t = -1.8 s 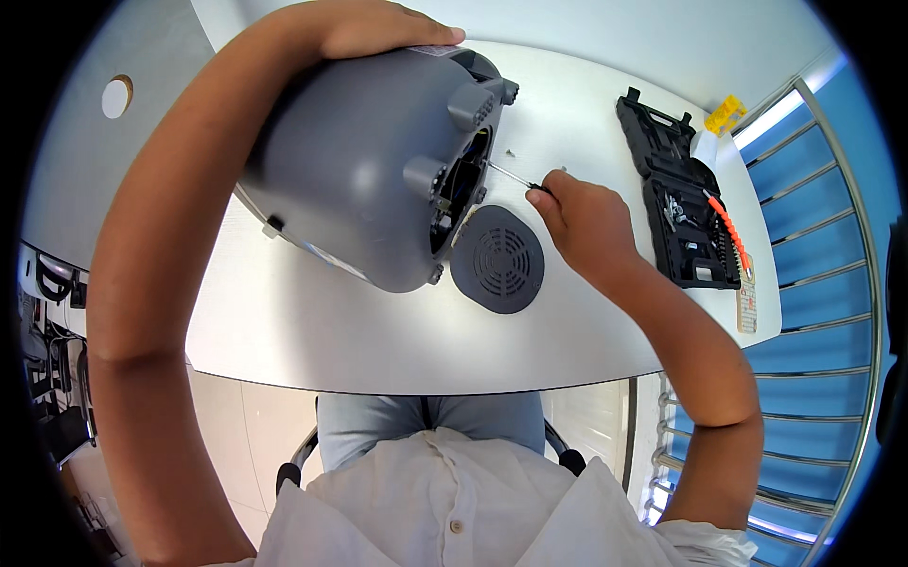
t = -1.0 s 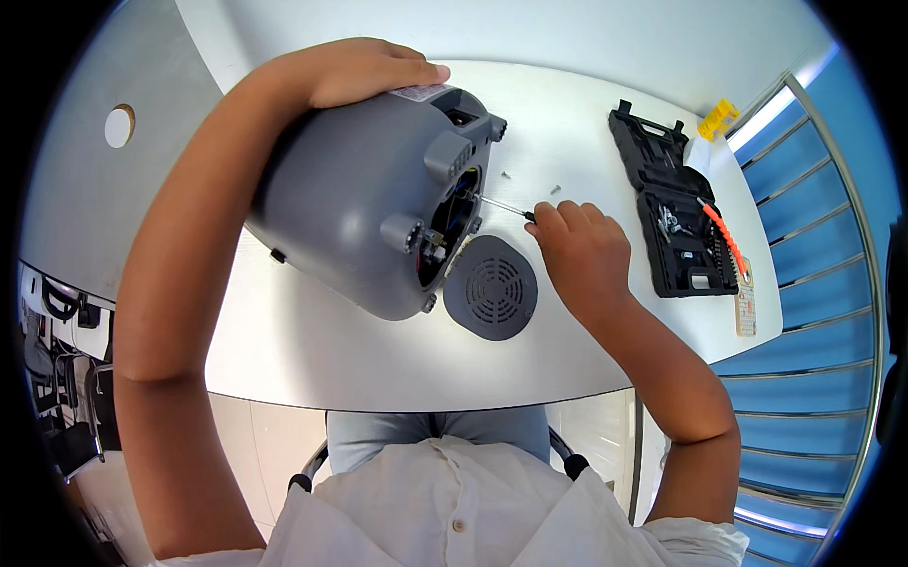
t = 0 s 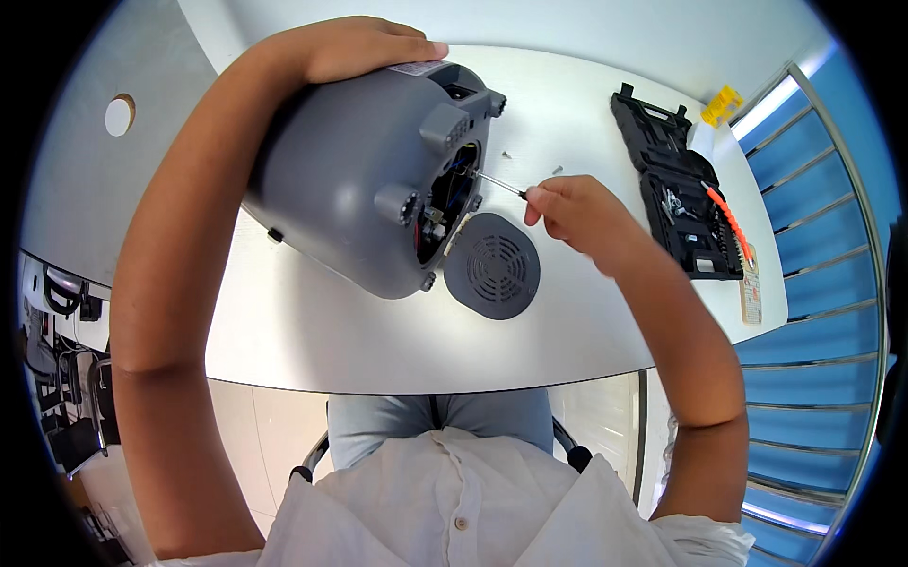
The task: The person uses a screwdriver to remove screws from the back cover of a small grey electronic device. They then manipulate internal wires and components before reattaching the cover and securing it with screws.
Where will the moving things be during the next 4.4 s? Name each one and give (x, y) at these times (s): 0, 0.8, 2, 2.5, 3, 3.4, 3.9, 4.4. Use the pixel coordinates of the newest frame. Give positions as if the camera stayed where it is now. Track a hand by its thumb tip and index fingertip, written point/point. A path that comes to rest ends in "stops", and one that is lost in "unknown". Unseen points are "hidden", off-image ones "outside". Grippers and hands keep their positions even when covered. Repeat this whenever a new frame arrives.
left hand: (446, 56)/(422, 67) (436, 52)/(406, 72) (441, 51)/(414, 69) (445, 52)/(418, 64) (436, 51)/(402, 77) stops
right hand: (528, 197)/(536, 215) (526, 207)/(535, 215) (525, 189)/(532, 218) (515, 205)/(539, 212) (518, 207)/(543, 192) (515, 189)/(534, 202) (521, 197)/(530, 206) (530, 199)/(538, 193)

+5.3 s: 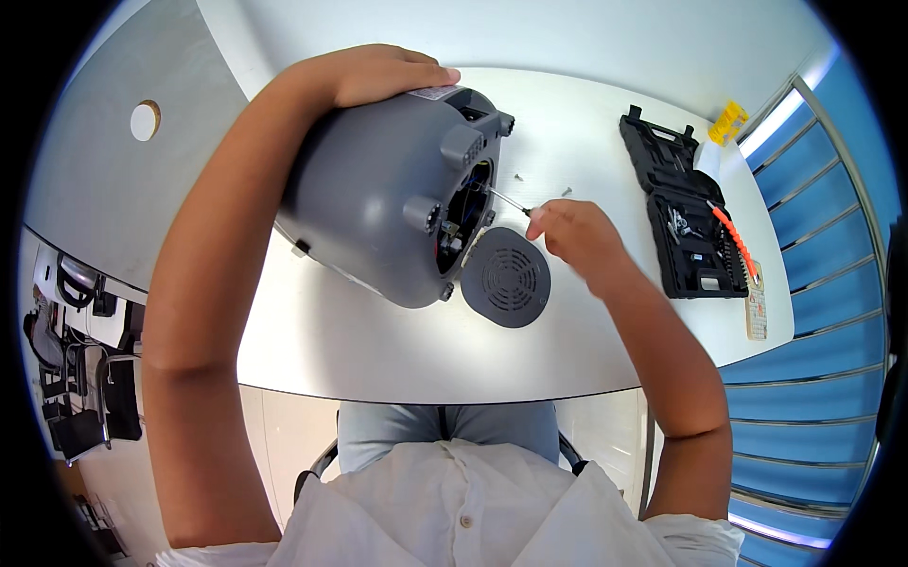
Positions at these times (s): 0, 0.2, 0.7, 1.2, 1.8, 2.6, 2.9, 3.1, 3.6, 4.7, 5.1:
left hand: (458, 78)/(435, 90) (454, 76)/(425, 98) (453, 76)/(426, 96) (453, 74)/(425, 96) (456, 76)/(435, 86) (457, 78)/(433, 94) (451, 80)/(422, 101) stops
right hand: (532, 219)/(537, 230) (531, 216)/(542, 225) (528, 210)/(535, 227) (534, 215)/(547, 211) (540, 222)/(551, 229) (527, 224)/(551, 224) (532, 221)/(536, 244) (524, 220)/(547, 225) (523, 223)/(538, 236) (529, 216)/(543, 228) (525, 223)/(546, 224)

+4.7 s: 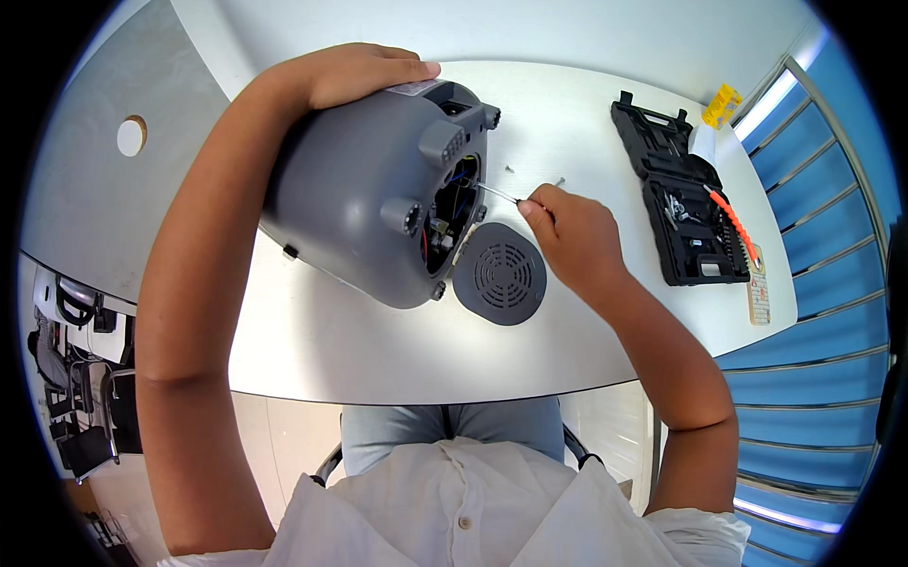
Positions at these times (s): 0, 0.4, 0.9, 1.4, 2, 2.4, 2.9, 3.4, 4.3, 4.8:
grey rounded appliance: (376, 187) (377, 188) (376, 191) (381, 191) (387, 211) (387, 211) (363, 191) (368, 191) (364, 203) (374, 200)
round grey vented cover: (499, 275) (499, 275) (499, 275) (499, 275) (499, 290) (498, 292) (461, 229) (444, 227) (435, 241) (441, 241)
black-handled screwdriver: (521, 203) (521, 203) (520, 205) (563, 229) (566, 250) (568, 253) (520, 172) (503, 190) (490, 208) (509, 195)
left hand: (437, 71)/(409, 94) (432, 69)/(406, 95) (436, 71)/(410, 97) (445, 75)/(422, 98) (371, 44)/(359, 36) (379, 310)/(299, 194) (460, 272)/(343, 242) (430, 255)/(326, 248) (427, 268)/(316, 251) (419, 251)/(274, 233)
right hand: (521, 208)/(536, 219) (517, 215)/(538, 216) (512, 215)/(539, 227) (546, 238)/(548, 254) (558, 249)/(540, 264) (562, 250)/(528, 247) (509, 170)/(479, 163) (489, 200)/(464, 163) (471, 218)/(468, 176) (469, 201)/(496, 154)

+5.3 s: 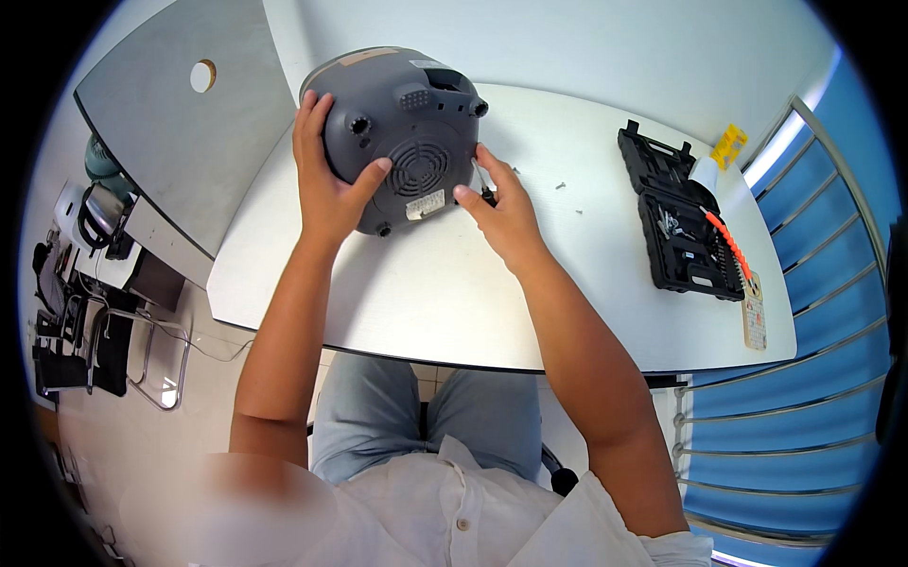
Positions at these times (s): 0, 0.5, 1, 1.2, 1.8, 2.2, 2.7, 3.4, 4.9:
grey rounded appliance: (393, 133) (403, 118) (391, 124) (391, 124) (392, 122) (390, 121) (386, 116) (388, 121) (376, 118)
black-handled screwdriver: (485, 190) (527, 173) (591, 174) (581, 177) (594, 166) (581, 172) (524, 165) (564, 120) (464, 129)
small silver screw: (516, 172) (516, 172) (516, 172) (516, 172) (516, 172) (516, 172) (523, 151) (533, 116) (422, 119)
left hand: (387, 162)/(330, 97) (396, 141)/(362, 77) (387, 143)/(356, 82) (388, 142)/(354, 81) (386, 142)/(352, 81) (386, 144)/(355, 81) (391, 148)/(362, 84) (385, 144)/(353, 81) (390, 148)/(362, 83)
right hand: (456, 190)/(478, 152) (506, 167)/(503, 160) (579, 179)/(579, 179) (568, 177)/(567, 175) (578, 169)/(578, 174) (565, 176)/(567, 176) (521, 177)/(529, 175) (535, 127)/(536, 125) (438, 131)/(437, 122)

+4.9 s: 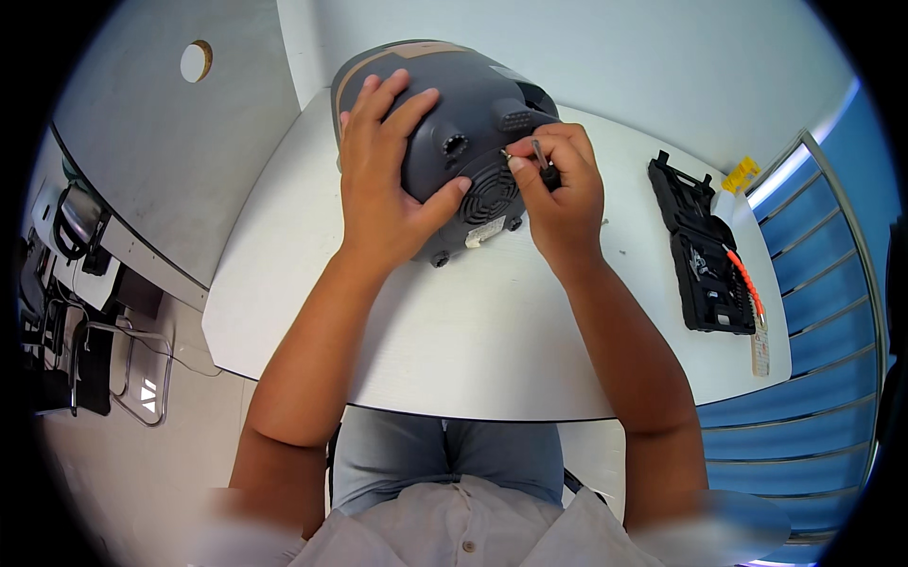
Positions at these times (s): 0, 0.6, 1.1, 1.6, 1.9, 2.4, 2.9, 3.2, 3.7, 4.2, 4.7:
black-handled screwdriver: (546, 169) (537, 162) (540, 155) (531, 149) (536, 148) (545, 147) (542, 146) (535, 154) (549, 145) (539, 151) (524, 155)
left hand: (457, 180)/(437, 95) (456, 179)/(431, 98) (457, 178)/(431, 95) (451, 178)/(426, 98) (459, 176)/(427, 96) (456, 179)/(432, 97) (454, 177)/(432, 98) (455, 179)/(431, 100) (453, 178)/(429, 97) (447, 175)/(421, 96) (444, 171)/(405, 90)
right hand: (513, 165)/(516, 156) (503, 161)/(511, 158) (507, 163)/(510, 159) (498, 158)/(501, 157) (503, 159)/(505, 161) (507, 157)/(506, 163) (503, 155)/(505, 158) (505, 156)/(506, 163) (508, 154)/(507, 163) (507, 156)/(505, 166) (496, 160)/(496, 163)

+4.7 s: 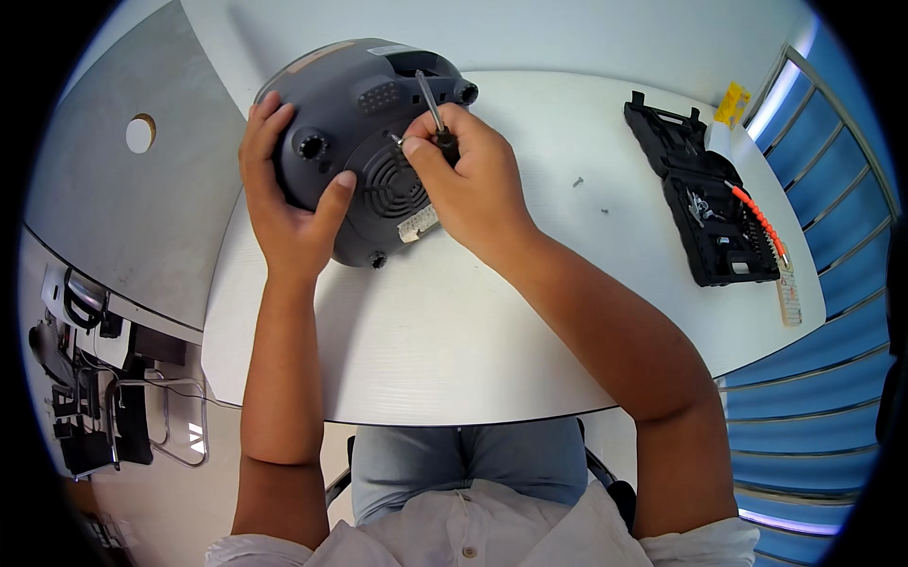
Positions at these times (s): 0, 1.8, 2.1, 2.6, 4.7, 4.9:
grey rounded appliance: (357, 142) (365, 142) (365, 143) (360, 145) hidden (339, 139)
black-handled screwdriver: (441, 129) (429, 121) (433, 115) (439, 123) (467, 181) (468, 179)
right hand: (409, 144)/(414, 147) (407, 138)/(418, 136) (409, 132)/(419, 137) (411, 137)/(422, 139) (477, 214)/(484, 194) (480, 211)/(487, 193)

